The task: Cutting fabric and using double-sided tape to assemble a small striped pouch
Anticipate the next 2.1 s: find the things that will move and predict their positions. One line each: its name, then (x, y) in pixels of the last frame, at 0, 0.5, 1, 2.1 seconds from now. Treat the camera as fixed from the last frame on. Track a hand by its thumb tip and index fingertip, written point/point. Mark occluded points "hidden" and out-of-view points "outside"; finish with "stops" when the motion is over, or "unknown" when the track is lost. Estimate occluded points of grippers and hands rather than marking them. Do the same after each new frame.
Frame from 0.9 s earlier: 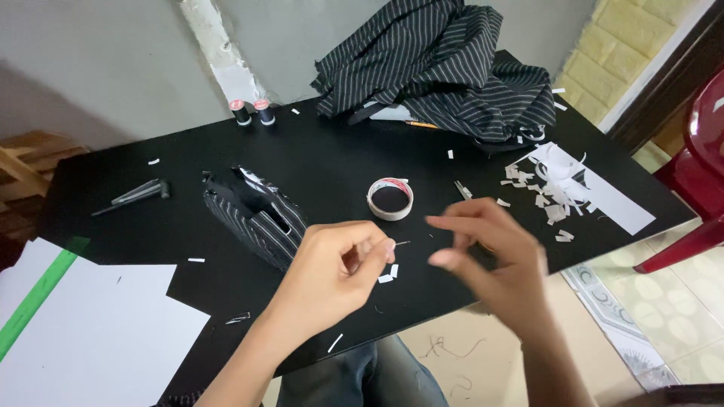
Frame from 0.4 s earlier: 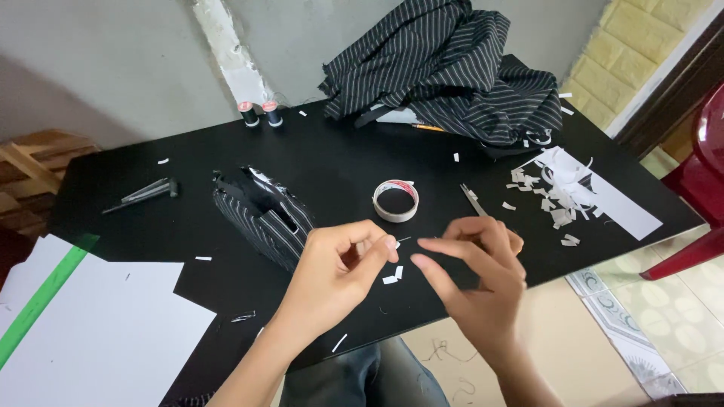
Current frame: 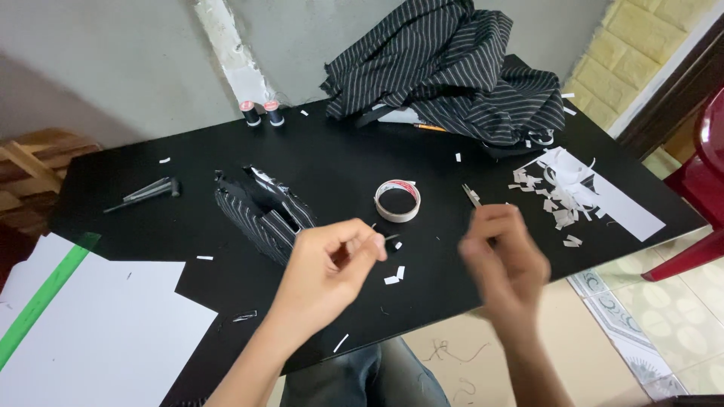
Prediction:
threaded sewing needle: (390, 236) (333, 228) (319, 283) (377, 301)
black thread spool: (389, 240) (389, 240) (389, 240) (390, 190)
left hand: (382, 238)/(379, 267) (322, 236)/(338, 250) (322, 295)/(336, 304) (384, 314)/(387, 319)
right hand: (468, 241)/(465, 248) (709, 271)/(701, 268) (541, 239)/(544, 222) (393, 208)/(403, 202)

